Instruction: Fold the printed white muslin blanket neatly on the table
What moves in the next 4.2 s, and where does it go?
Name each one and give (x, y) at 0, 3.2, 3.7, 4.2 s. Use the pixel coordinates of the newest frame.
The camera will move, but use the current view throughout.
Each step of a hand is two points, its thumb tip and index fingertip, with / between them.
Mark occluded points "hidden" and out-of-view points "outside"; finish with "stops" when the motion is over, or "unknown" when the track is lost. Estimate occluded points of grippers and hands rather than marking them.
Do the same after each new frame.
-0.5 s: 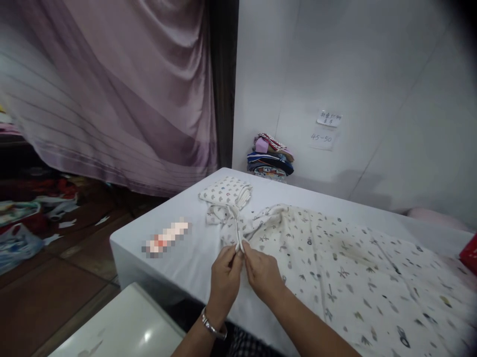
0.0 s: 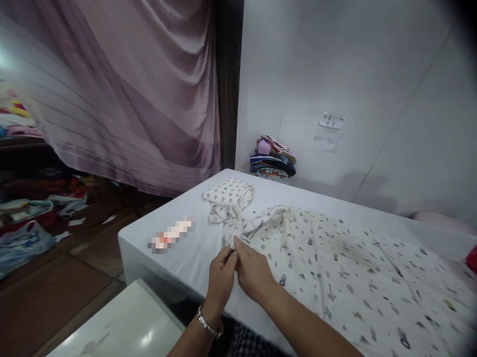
white muslin blanket with mixed print: (343, 278) (271, 229) (261, 239) (368, 246)
right hand: (239, 262)/(234, 239) (273, 121)/(268, 117) (270, 147)/(267, 145) (377, 155)/(372, 152)

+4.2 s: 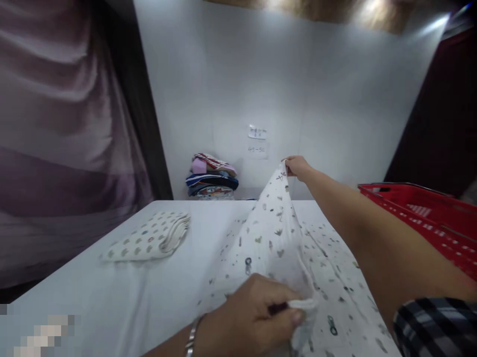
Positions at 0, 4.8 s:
white muslin blanket with mixed print: (287, 263) (243, 285)
left hand: (300, 319)/(304, 339) (195, 285)/(194, 281)
right hand: (284, 163)/(280, 162) (327, 275)/(325, 280)

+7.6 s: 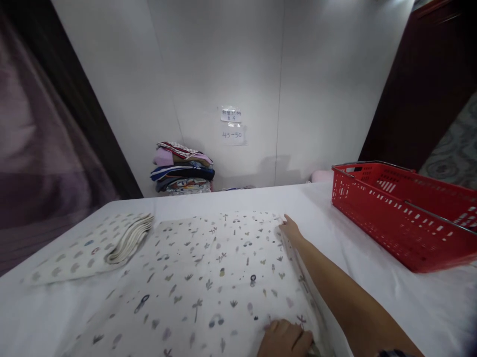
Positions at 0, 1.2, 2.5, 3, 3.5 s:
white muslin blanket with mixed print: (209, 281) (221, 295) (211, 296) (208, 290) (206, 290)
left hand: (306, 344)/(307, 335) outside/(129, 344) outside unknown
right hand: (280, 226)/(285, 215) (301, 353)/(286, 333) outside/(285, 355) (301, 341)/(287, 332) (304, 343)/(293, 336)

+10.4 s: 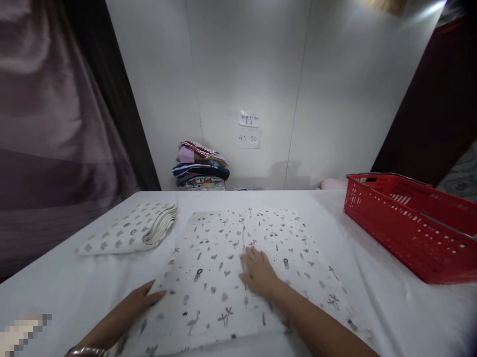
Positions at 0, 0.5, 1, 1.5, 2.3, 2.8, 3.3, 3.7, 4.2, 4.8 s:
white muslin blanket with mixed print: (240, 270) (281, 266) (288, 262) (294, 264) (291, 265) (281, 258) (286, 263) (291, 259) (292, 259) (292, 263)
right hand: (243, 273)/(242, 253) (297, 242)/(279, 241) (322, 253)/(302, 256) (329, 255)/(320, 243) (308, 233)/(302, 234) (299, 218)/(301, 212) (303, 225)/(306, 221) (339, 277)/(331, 261) (351, 305)/(347, 285) (350, 333)/(337, 306)

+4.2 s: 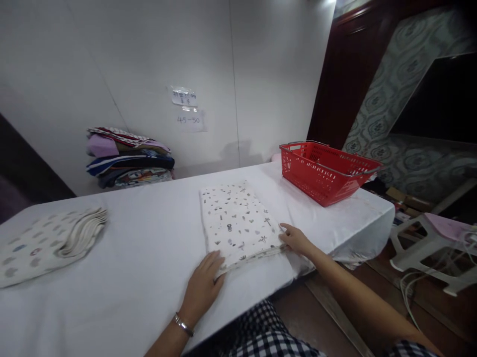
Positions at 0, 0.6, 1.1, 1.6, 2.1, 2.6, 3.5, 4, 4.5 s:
white muslin blanket with mixed print: (237, 221) (236, 224) (236, 222) (234, 225) (237, 243) (237, 245) (230, 217) (228, 210) (232, 215)
left hand: (221, 272)/(224, 259) (211, 284)/(223, 262) (210, 275)/(224, 256) (206, 279)/(215, 261) (199, 313)/(214, 293) (229, 240)/(234, 233) (199, 212)/(212, 219) (203, 198)/(204, 197) (206, 207)/(201, 206)
right hand: (280, 236)/(279, 226) (277, 252)/(269, 240) (273, 260)/(256, 249) (269, 253)/(252, 240) (287, 272)/(269, 266) (289, 264)/(267, 262) (252, 196)/(255, 193) (254, 197)/(257, 189) (254, 196)/(259, 192)

